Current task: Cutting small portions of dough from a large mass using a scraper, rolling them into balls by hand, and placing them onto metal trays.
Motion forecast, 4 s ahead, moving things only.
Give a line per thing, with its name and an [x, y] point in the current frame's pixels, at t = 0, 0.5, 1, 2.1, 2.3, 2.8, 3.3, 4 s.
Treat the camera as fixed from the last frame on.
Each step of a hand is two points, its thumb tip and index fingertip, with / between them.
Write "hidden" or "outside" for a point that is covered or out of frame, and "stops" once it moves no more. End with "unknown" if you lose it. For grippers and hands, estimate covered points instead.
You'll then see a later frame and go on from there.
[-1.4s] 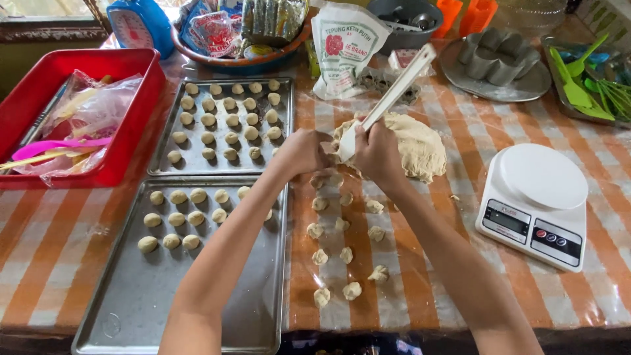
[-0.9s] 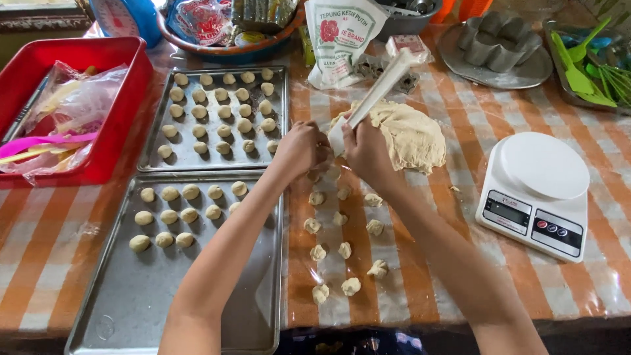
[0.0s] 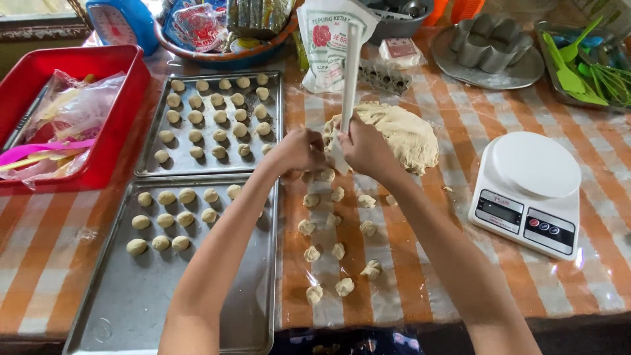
white plastic spatula scraper: [349, 96] [456, 83] [453, 138] stops
small dough piece: hidden hidden [377, 133] [541, 157] [541, 157] [458, 162] hidden hidden
left hand: [327, 164]/[322, 155] [330, 120]/[332, 120] [390, 140]/[380, 127] [299, 153]/[303, 162] [294, 150]/[301, 159] [298, 152]/[303, 160] [308, 159]/[305, 164] [294, 164]/[301, 173]
right hand: [337, 138]/[337, 132] [430, 116]/[454, 92] [375, 133]/[369, 126] [598, 136]/[588, 119] [590, 140]/[577, 126] [459, 152]/[457, 154] [382, 228]/[380, 216] [402, 251]/[394, 224]

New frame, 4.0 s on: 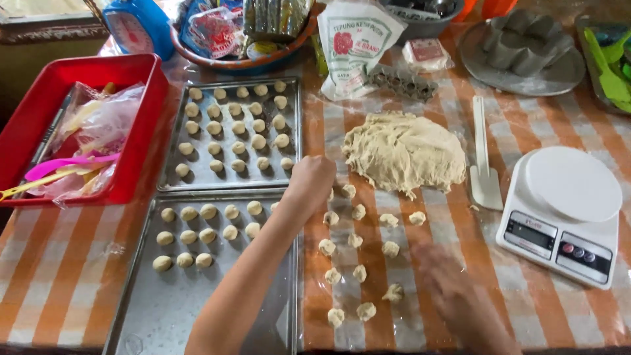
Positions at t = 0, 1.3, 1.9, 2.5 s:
right hand: [424, 276]/[416, 247] [405, 282]/[404, 249] [426, 268]/[437, 239] [436, 288]/[436, 249]

